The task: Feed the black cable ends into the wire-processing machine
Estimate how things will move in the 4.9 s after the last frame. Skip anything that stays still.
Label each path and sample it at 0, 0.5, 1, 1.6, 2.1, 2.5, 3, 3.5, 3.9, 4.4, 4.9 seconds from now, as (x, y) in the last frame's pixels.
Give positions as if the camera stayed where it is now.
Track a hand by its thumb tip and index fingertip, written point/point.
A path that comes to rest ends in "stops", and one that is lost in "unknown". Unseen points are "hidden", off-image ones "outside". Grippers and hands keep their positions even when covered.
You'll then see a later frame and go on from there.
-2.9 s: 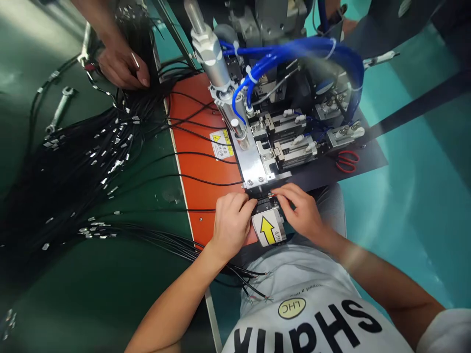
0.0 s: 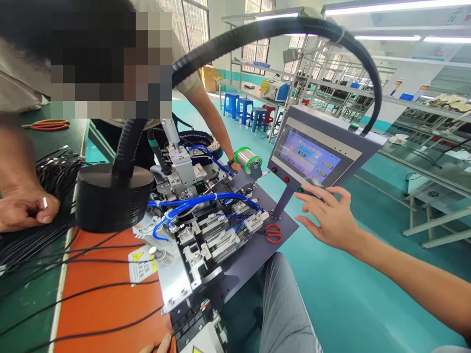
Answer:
thin black cable: hidden outside outside outside (84, 284) (90, 282) stops
right hand: (300, 218)/(306, 215) (269, 322)/(266, 320) (273, 344)/(270, 343) (282, 339)/(278, 332) (293, 328)/(287, 320) unknown

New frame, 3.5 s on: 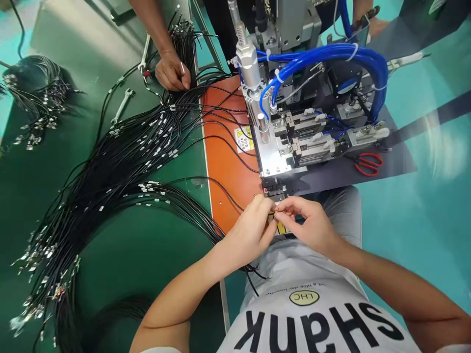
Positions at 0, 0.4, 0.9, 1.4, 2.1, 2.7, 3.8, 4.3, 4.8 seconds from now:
thin black cable: (199, 177) (204, 191) (211, 216) (212, 218) (215, 215) (215, 200) stops
left hand: (274, 218)/(276, 218) (275, 222)/(277, 221) (279, 215)/(280, 210) (279, 209)/(277, 211) (281, 210)/(281, 211) (268, 194)/(277, 187) (271, 194)/(280, 188) (271, 195)/(280, 188) (267, 195)/(276, 190)
right hand: (277, 217)/(276, 213) (291, 217)/(290, 211) (282, 215)/(284, 217) (282, 214)/(282, 215) (286, 206)/(287, 210) (285, 184)/(288, 188) (288, 183)/(289, 185) stops

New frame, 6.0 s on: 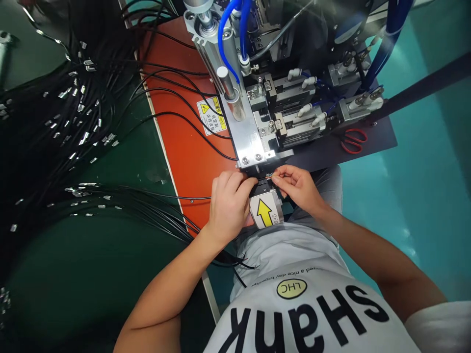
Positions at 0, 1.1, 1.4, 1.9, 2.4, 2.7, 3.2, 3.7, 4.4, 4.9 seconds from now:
thin black cable: (180, 198) (165, 164) (160, 143) (163, 144) stops
thin black cable: hidden hidden hidden (135, 225) (159, 217) (162, 240) (162, 211) (162, 231) (170, 204) (174, 208)
left hand: (249, 189)/(257, 182) (223, 209)/(237, 191) (215, 181)/(230, 164) (182, 249)/(190, 251) (245, 264)/(250, 262) (237, 306)/(256, 297) (255, 230)/(260, 226) (230, 252)/(243, 244) (258, 229)/(263, 223) (283, 224)/(284, 215)
right hand: (274, 178)/(274, 178) (280, 171)/(275, 179) (301, 181)/(291, 185) (315, 194)/(306, 194) (310, 204)/(303, 204) (284, 249)/(263, 249) (260, 282)/(258, 276) (275, 235)/(266, 230) (286, 225)/(280, 215) (282, 228)/(280, 229)

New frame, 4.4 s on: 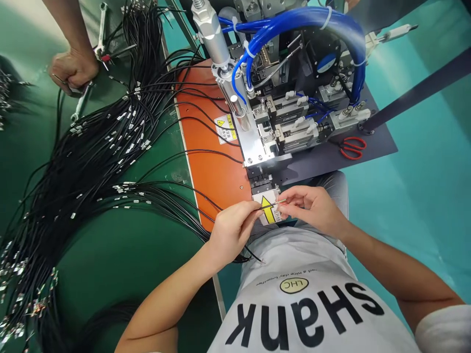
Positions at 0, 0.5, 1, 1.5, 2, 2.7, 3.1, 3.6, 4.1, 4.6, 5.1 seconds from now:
thin black cable: (193, 189) (196, 191) (190, 204) (192, 174) (193, 173) (193, 173) (193, 173) (194, 162) (194, 157) stops
left hand: (258, 215)/(263, 210) (277, 209)/(279, 203) unknown
right hand: (280, 211)/(277, 204) (277, 213)/(276, 215) (284, 202)/(279, 199) (274, 191)/(273, 190) (270, 191)/(271, 190) (272, 190)/(272, 190) (274, 188)/(273, 191) (272, 174)/(274, 179) stops

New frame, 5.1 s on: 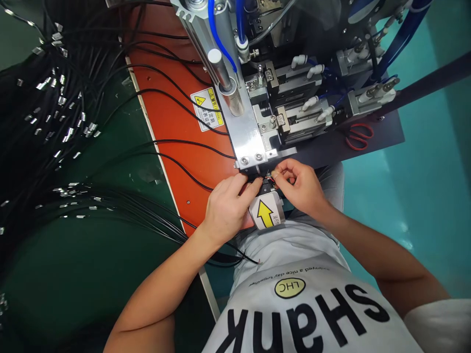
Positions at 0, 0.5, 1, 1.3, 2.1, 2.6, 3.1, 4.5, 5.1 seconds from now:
thin black cable: (160, 154) (159, 155) (159, 154) (158, 155) (158, 154) (157, 154) (159, 154) (149, 133) (149, 133)
left hand: (251, 193)/(260, 180) (249, 193)/(260, 180) (247, 192)/(260, 181) (247, 192)/(261, 182) (248, 192)/(262, 181) (248, 192)/(261, 182) (249, 192)/(260, 184) (206, 177)/(225, 160) (218, 256)/(230, 239)
right hand: (272, 173)/(274, 177) (273, 184)/(274, 185) (275, 177)/(275, 180) (272, 174)/(275, 178) (268, 172)/(270, 174) (272, 171)/(276, 178) (280, 178)/(275, 176) (311, 183)/(300, 182) (309, 208)/(301, 201)

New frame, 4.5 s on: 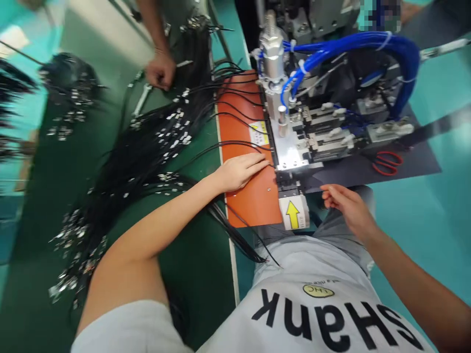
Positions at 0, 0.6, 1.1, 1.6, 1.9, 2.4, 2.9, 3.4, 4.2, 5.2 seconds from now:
thin black cable: hidden (206, 205) (234, 198) (217, 205) (234, 215) (236, 211) (236, 208) (236, 209) (237, 210) (237, 200)
left hand: (253, 175)/(267, 165) (261, 220)/(269, 212) (301, 215)/(303, 209) (178, 316)/(194, 287) (287, 213)/(290, 209) (294, 207)/(297, 196) (297, 202)/(296, 201) (295, 199)/(292, 203) (296, 203)/(295, 199) (277, 189)/(289, 183)
right hand: (332, 189)/(323, 190) (328, 203)/(322, 200) (313, 218)/(314, 214) (313, 208)/(310, 204) (298, 212)/(296, 209) (300, 207)/(299, 206) (297, 207)/(297, 209) (301, 205)/(295, 201) (305, 196)/(304, 199) (299, 178)/(300, 181)

